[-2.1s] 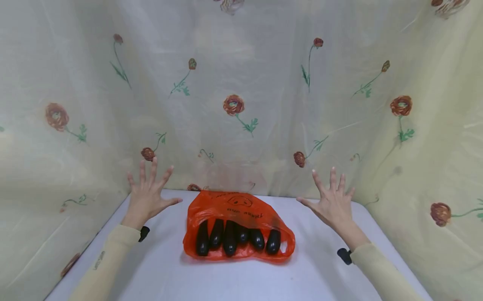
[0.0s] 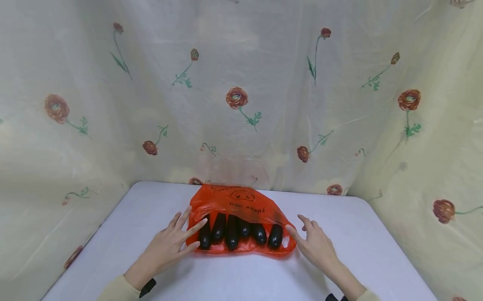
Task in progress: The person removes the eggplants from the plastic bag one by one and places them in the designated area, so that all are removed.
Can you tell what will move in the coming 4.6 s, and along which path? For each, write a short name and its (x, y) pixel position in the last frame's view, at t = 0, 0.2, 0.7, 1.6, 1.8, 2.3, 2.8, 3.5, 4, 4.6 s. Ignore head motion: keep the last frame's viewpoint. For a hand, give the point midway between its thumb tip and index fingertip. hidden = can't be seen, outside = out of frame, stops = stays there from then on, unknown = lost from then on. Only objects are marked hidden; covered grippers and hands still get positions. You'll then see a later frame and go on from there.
left hand: (211, 226) (214, 228) (214, 221) (212, 217) (212, 217) (214, 216) (215, 217) (218, 225) stops
right hand: (295, 216) (293, 218) (287, 223) (282, 226) (283, 225) (285, 221) (291, 214) (289, 214) (285, 221) (283, 224)

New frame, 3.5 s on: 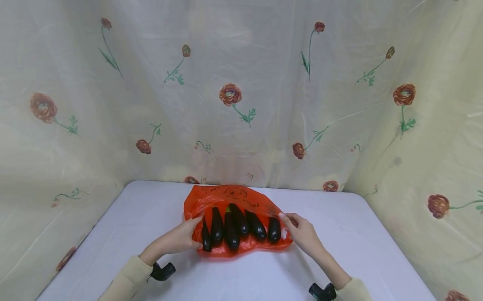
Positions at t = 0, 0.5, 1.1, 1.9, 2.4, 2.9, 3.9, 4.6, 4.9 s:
right hand: (284, 211) (280, 218) (279, 221) (279, 224) (279, 224) (279, 224) (283, 225) stops

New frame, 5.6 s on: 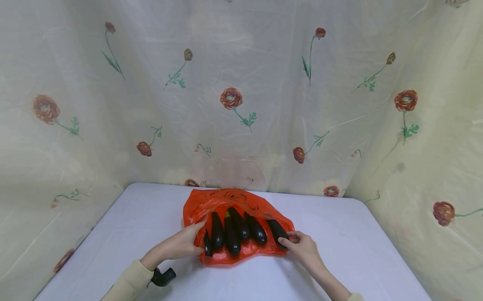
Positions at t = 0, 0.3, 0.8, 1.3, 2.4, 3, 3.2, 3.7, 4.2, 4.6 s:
dark purple eggplant: (278, 233) (279, 234) (279, 235) (280, 236) (289, 241) (297, 235) (299, 230) (305, 219) (313, 212) (316, 218)
right hand: (286, 231) (287, 231) (289, 232) (291, 235) (303, 241) (311, 237) (313, 233) (316, 222) (321, 216) (323, 219)

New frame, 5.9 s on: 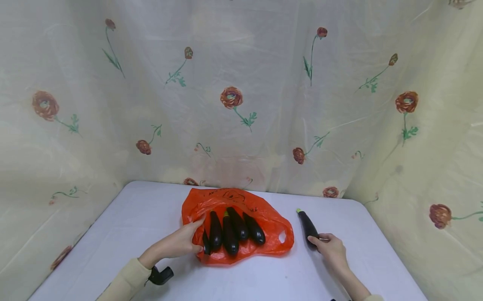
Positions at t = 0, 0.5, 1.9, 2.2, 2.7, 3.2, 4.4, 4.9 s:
right hand: (315, 231) (314, 231) (317, 222) (317, 217) (309, 213) (297, 209) (272, 213) (269, 216)

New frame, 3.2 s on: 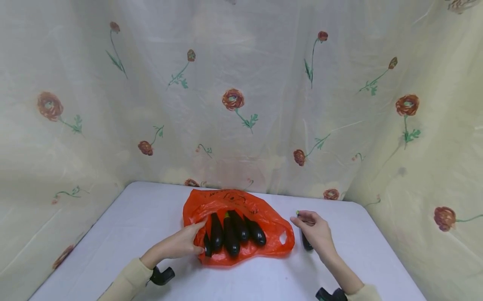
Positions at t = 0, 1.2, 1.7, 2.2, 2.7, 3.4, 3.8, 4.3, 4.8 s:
right hand: (298, 211) (272, 214) (270, 217) (265, 222) (265, 226) stops

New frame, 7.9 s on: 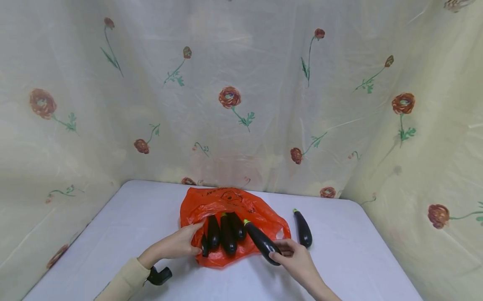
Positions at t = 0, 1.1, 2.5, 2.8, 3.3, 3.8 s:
dark purple eggplant: (263, 242) (282, 235) (311, 220) (314, 220) (318, 222) (319, 226)
right hand: (275, 241) (293, 235) (317, 221) (320, 221) (324, 223) (324, 226)

